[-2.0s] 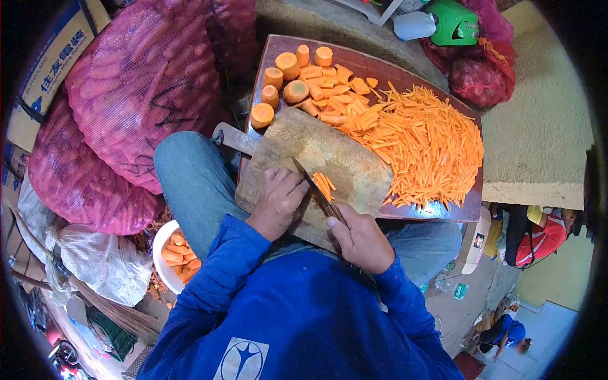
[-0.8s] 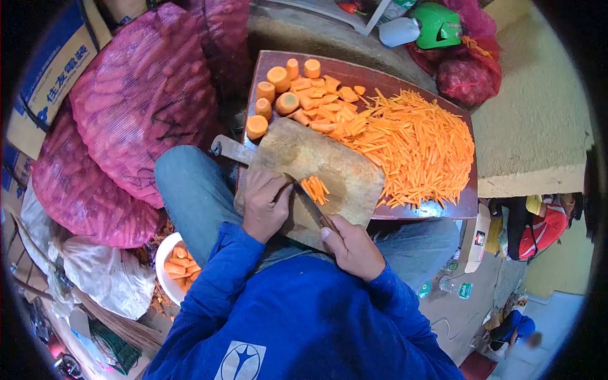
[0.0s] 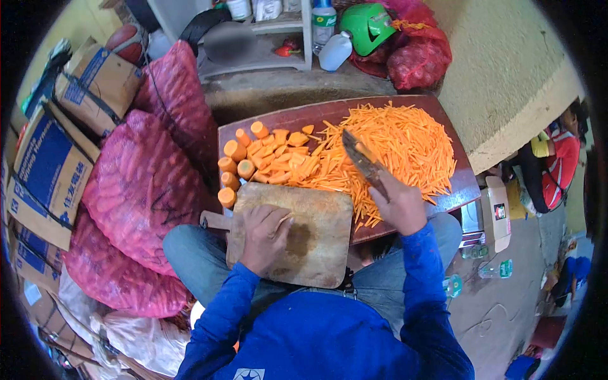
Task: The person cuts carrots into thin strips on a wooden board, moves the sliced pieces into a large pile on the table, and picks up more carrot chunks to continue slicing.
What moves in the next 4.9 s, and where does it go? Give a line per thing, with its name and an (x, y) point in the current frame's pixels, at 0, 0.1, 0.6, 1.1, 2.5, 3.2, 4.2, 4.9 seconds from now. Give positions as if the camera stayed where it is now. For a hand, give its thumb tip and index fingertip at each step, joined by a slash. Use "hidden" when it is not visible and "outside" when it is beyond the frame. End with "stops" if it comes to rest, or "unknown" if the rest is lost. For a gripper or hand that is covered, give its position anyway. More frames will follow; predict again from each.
kitchen knife with patterned blade: (366, 165) (365, 170) (362, 184) (319, 229) (322, 223) (320, 251) (303, 236) (309, 240)
stack of carrot slices: hidden hidden hidden (300, 139) (282, 226) (288, 226) (286, 230) (283, 229)
left hand: (289, 221)/(288, 214) (309, 200)/(308, 189) (349, 140)/(347, 118) (300, 143)/(302, 132) (293, 235)/(280, 214) (284, 243)/(279, 219) (291, 245)/(282, 234) (287, 240)/(277, 229)
right hand: (374, 189)/(382, 173) (368, 198)/(378, 187) (367, 212)/(377, 203) (331, 250)/(339, 238) (338, 239)/(339, 228) (332, 268)/(327, 257) (315, 256)/(309, 241) (321, 259)/(317, 243)

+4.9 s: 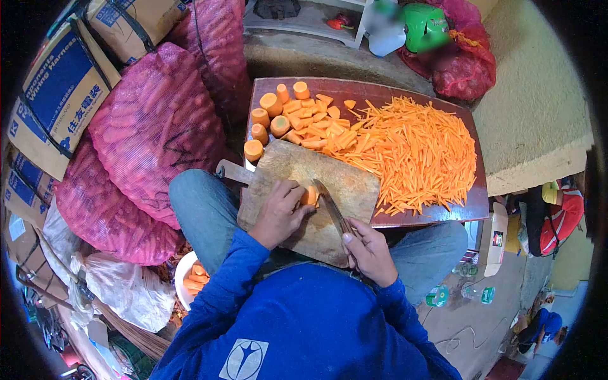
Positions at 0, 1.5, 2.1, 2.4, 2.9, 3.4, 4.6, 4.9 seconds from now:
kitchen knife with patterned blade: (334, 213) (338, 226) (337, 223) (336, 224) (321, 210) (317, 202) stops
left hand: (311, 208)/(304, 195) (307, 204)/(303, 196) (309, 210)/(306, 195) (310, 210)/(307, 199) (303, 220)/(313, 201) stops
right hand: (344, 235)/(341, 218) (353, 251)/(347, 233) (343, 248)/(342, 229) (345, 248)/(342, 232) (330, 243)/(333, 219) (326, 232)/(328, 211) (323, 236)/(327, 219) (322, 230)/(325, 212)

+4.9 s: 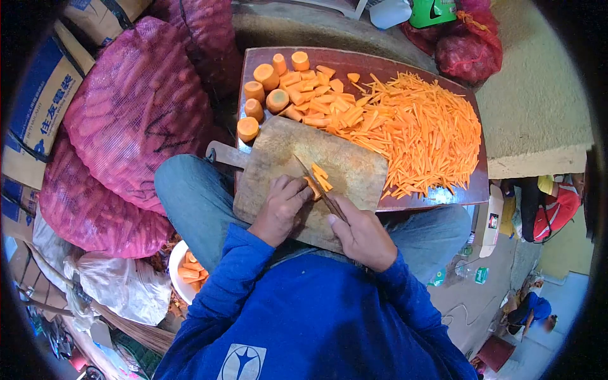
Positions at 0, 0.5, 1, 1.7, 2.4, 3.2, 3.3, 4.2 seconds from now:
kitchen knife with patterned blade: (321, 192) (323, 197) (317, 197) (317, 197) (313, 197) (331, 184) (316, 201) (381, 161)
left hand: (304, 207)/(313, 188) (304, 208)/(309, 190) (302, 205)/(307, 187) (299, 203)/(305, 188) (300, 204)/(304, 188) (292, 190)/(292, 181) (287, 183)/(286, 178) (316, 178)/(314, 166)
right hand: (331, 220)/(333, 199) (333, 229)/(333, 210) (328, 227)/(330, 208) (327, 227)/(330, 211) (324, 224)/(327, 207) (341, 215)/(341, 202) (329, 229)/(328, 216) (388, 193)/(394, 174)

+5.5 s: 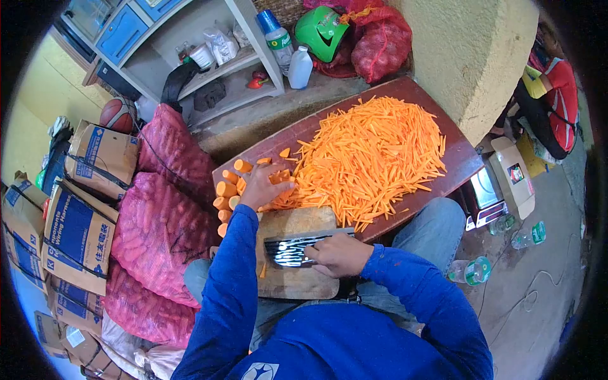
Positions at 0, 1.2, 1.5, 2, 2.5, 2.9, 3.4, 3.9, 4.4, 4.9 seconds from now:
kitchen knife with patterned blade: (304, 249) (299, 252) (296, 252) (281, 284) (327, 206) (297, 233) (302, 228) (305, 240) (309, 252) (290, 250)
stack of long carrot slices: hidden (278, 189) (261, 203) (248, 226) (252, 229) (277, 243) (273, 245) (278, 242) stops
left hand: (289, 184)/(280, 167) (279, 194)/(279, 177) (266, 210)/(262, 197) (254, 230)/(246, 218) (255, 235)/(249, 224) (277, 251)/(270, 236) (257, 231)/(252, 223) (276, 252)/(273, 237) (277, 256)/(273, 237) (286, 264)/(280, 249)
right hand: (318, 264)/(316, 253) (316, 267)/(310, 252) (314, 266)/(310, 251) (298, 296)/(291, 277) (337, 222)/(338, 212) (309, 246)/(312, 230) (315, 243)/(315, 234) unknown

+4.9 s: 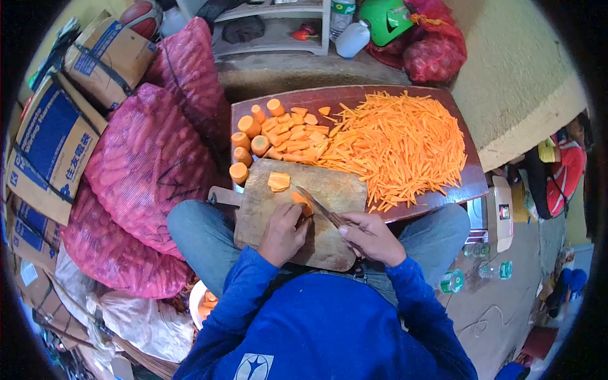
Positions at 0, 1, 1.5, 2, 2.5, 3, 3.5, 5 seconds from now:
kitchen knife with patterned blade: (325, 211) (328, 233) (320, 236) (309, 224) (311, 225) (312, 224) (310, 225) (344, 212)
stack of long carrot slices: (302, 202) (307, 221) (309, 222) (310, 219) (310, 219) (309, 220) (308, 218) (330, 193)
left hand: (306, 226)/(304, 208) (305, 232)/(303, 221) (301, 238)/(306, 222) (299, 237)/(304, 222) (299, 234)/(304, 217) (297, 236)/(302, 217) (298, 233)/(301, 218) (283, 215)/(281, 203)
right hand: (342, 225)/(333, 223) (347, 254)/(339, 245) (334, 261)/(332, 238) (325, 253)/(326, 235) (328, 252)/(327, 237) (326, 249)/(324, 237) (323, 248)/(322, 236) (355, 229)/(353, 217)

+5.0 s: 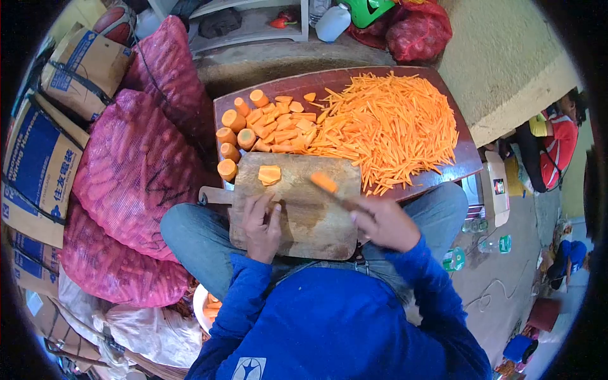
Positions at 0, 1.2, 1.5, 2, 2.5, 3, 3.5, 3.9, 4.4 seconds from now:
kitchen knife with patterned blade: (340, 199) (339, 179) (339, 181) (323, 212) (320, 211) (313, 210) (311, 209) (313, 211) (313, 215)
small stack of flat carrot slices: (270, 174) (276, 176) (313, 201) stops
left hand: (278, 208)/(274, 196) (281, 186)/(271, 168) (315, 218)/(314, 202) (310, 221)/(313, 204) (307, 224)/(309, 204) (305, 222)/(306, 204) (304, 225)/(306, 206) (304, 223)/(305, 207) (302, 223)/(301, 207)
right hand: (353, 217)/(349, 204) (354, 185)/(356, 195) (354, 184)/(355, 194) (340, 247)/(338, 220) (337, 239)/(333, 220) (330, 239)/(326, 221) (327, 235)/(326, 216) (329, 236)/(326, 218) (328, 241)/(327, 223)

